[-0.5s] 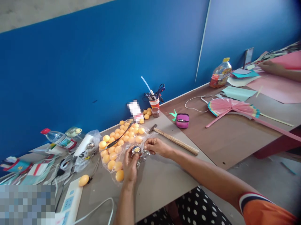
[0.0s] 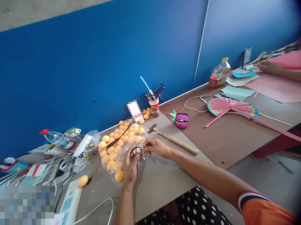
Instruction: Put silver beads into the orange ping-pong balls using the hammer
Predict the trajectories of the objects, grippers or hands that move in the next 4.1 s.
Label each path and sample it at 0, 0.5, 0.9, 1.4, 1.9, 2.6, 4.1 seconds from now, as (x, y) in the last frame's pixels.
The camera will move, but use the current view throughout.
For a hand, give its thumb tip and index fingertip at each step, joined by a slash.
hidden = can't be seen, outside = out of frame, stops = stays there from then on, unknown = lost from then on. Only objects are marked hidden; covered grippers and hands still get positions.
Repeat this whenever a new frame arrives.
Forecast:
right hand: (143, 150)/(144, 149) (143, 152)/(143, 152) (146, 153)/(144, 153) (144, 152)/(146, 150) (148, 156)/(146, 158) (146, 148)/(147, 148) (145, 153)/(146, 153)

